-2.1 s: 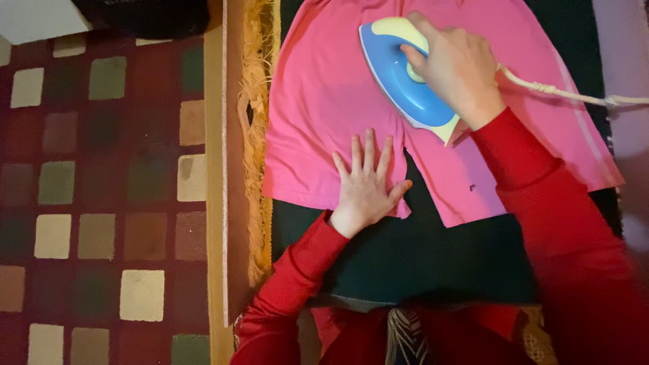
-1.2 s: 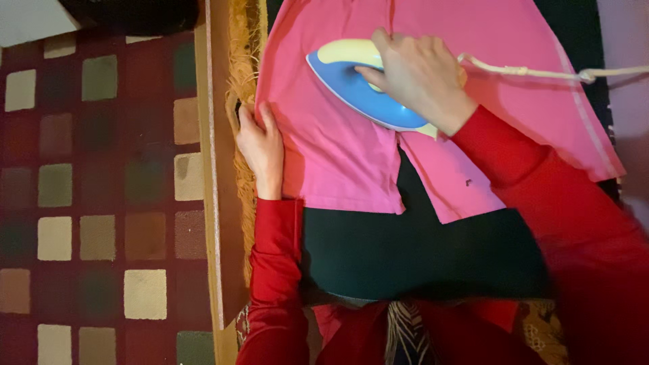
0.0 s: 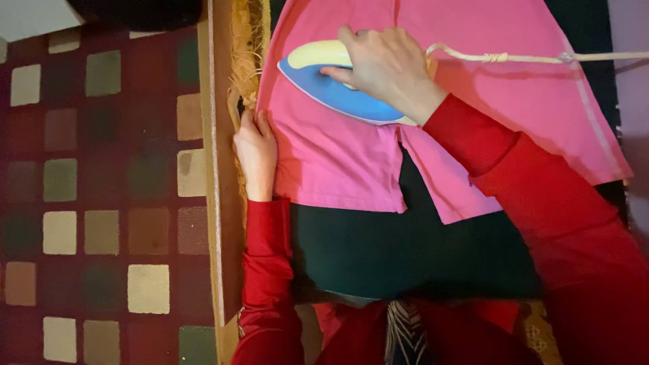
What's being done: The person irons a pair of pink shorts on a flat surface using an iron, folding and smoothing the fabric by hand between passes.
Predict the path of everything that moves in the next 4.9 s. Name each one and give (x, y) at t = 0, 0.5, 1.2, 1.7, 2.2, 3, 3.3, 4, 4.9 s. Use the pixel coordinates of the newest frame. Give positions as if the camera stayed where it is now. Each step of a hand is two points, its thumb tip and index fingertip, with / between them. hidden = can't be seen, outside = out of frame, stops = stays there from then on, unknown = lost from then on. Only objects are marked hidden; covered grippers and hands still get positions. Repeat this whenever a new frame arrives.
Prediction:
blue and cream iron: (355, 84) (359, 65) (448, 80) (469, 114) (433, 37) (487, 136) (479, 107) (478, 58) (504, 102)
left hand: (259, 113)/(261, 119) (334, 101)/(299, 64) (358, 99)/(325, 61) stops
right hand: (323, 75)/(349, 39) (332, 53)/(356, 21) (437, 50)/(475, 35) (464, 92)/(505, 86) outside (488, 115)/(530, 110) (481, 82)/(521, 78) (480, 22)/(519, 8) (510, 74)/(552, 69)

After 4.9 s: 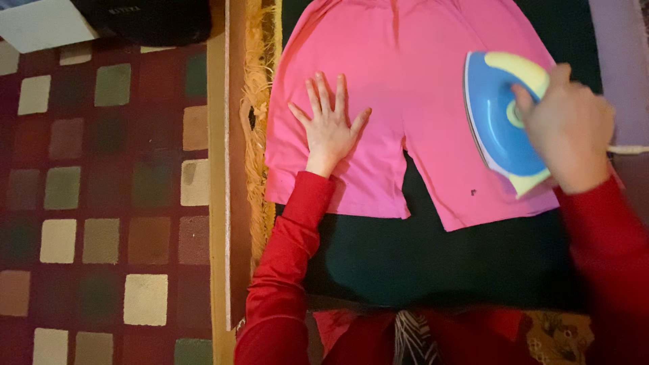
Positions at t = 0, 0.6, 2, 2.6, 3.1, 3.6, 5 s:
blue and cream iron: (509, 120) (491, 59) (496, 43) (512, 127) (503, 132) (469, 67) (432, 104)
right hand: (514, 93)/(555, 90) (493, 24)/(529, 8) outside/(523, 6) (515, 99)/(553, 88) (504, 103)/(543, 100) (466, 34)/(498, 22) (425, 75)/(457, 67)

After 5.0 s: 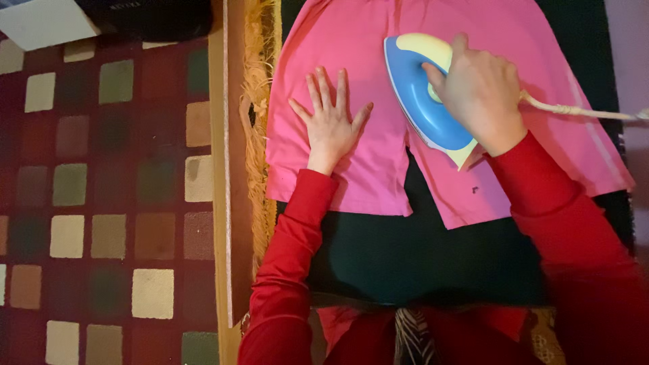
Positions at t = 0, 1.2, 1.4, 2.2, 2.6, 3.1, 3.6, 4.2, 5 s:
blue and cream iron: (433, 96) (441, 112) (439, 68) (514, 49) (563, 22) (552, 25) (526, 50) (509, 63) (426, 104)
pink shorts: (422, 104) (422, 104) (422, 104) (422, 104) (422, 104) (443, 107) (482, 107) (468, 115) (465, 118)
left hand: (370, 107)/(340, 70) (370, 108)/(340, 72) (371, 108)/(341, 71) (466, 177)/(475, 148) (559, 145)/(591, 131) (618, 118)/outside (523, 170)/(543, 142) (455, 213)/(454, 192) (315, 59)/(315, 68)
right hand: (426, 67)/(459, 58) (436, 83)/(471, 78) (437, 36)/(469, 24) (504, 28)/outside (545, 11)/outside (550, 4)/outside (521, 22)/outside (504, 42)/(546, 5) (419, 91)/(411, 52)

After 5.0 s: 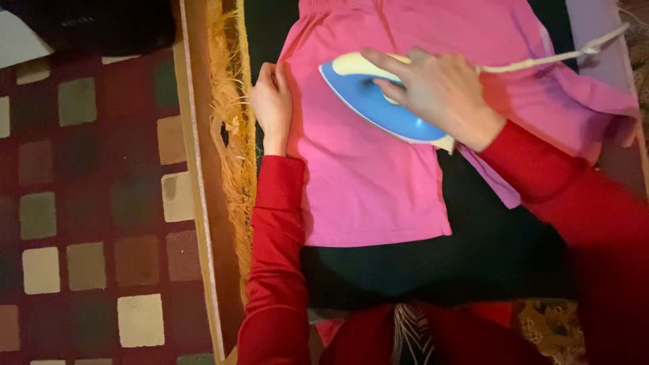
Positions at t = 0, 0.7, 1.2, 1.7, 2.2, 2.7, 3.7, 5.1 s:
blue and cream iron: (391, 99) (379, 106) (388, 137) (386, 151) (370, 157) (382, 172) (385, 199) (394, 204)
pink shorts: (436, 109) (438, 110) (435, 114) (434, 116) (428, 117) stops
right hand: (382, 87)/(370, 50) (362, 97)/(349, 63) (371, 137)/(356, 105) (369, 155)/(346, 128) (357, 162)/(330, 137) (381, 187)/(342, 159) (376, 224)/(341, 200) (388, 230)/(349, 211)

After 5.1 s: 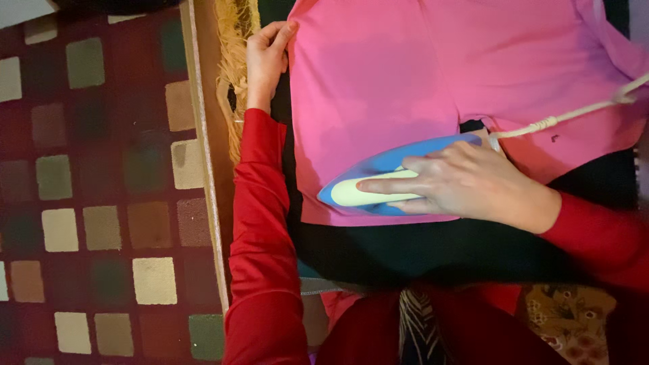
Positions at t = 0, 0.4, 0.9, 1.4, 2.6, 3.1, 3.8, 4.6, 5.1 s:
blue and cream iron: (404, 179) (377, 130) (397, 139) (391, 132) (387, 179) (386, 179) (384, 177) (370, 112) (392, 187)
left hand: (293, 26)/(297, 29) (296, 27)/(301, 31) (289, 90)/(288, 111) (311, 209)/(302, 207) (294, 38)/(299, 50) (297, 34)/(295, 57) (295, 34)/(298, 51) stops
right hand: (395, 206)/(354, 185) (369, 144)/(339, 118) (389, 151)/(358, 120) (382, 139)/(351, 110) (374, 202)/(336, 179) (372, 207)/(338, 184) (371, 204)/(334, 182) (360, 120)/(327, 98) (382, 216)/(341, 195)

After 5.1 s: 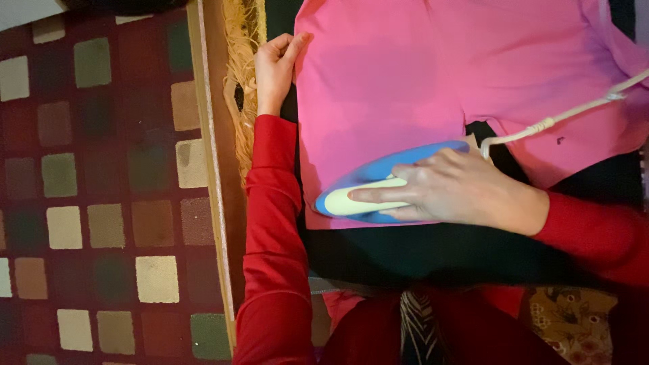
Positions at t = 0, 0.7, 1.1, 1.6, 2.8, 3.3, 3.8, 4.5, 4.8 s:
blue and cream iron: (399, 186) (385, 88) (391, 47) (395, 12) (408, 80) (398, 88) (397, 8) (429, 123) (410, 86)
left hand: (304, 35)/(309, 49) (280, 21)/(300, 50) (265, 21)/(297, 46) (305, 32)/(296, 49) (301, 29)/(296, 44) (300, 26)/(294, 42) stops
right hand: (389, 214)/(347, 192) (368, 87)/(343, 54) (373, 36)/(350, 1) outside (395, 70)/(377, 34) (385, 82)/(368, 41) outside (421, 125)/(402, 81) (397, 74)/(390, 25)

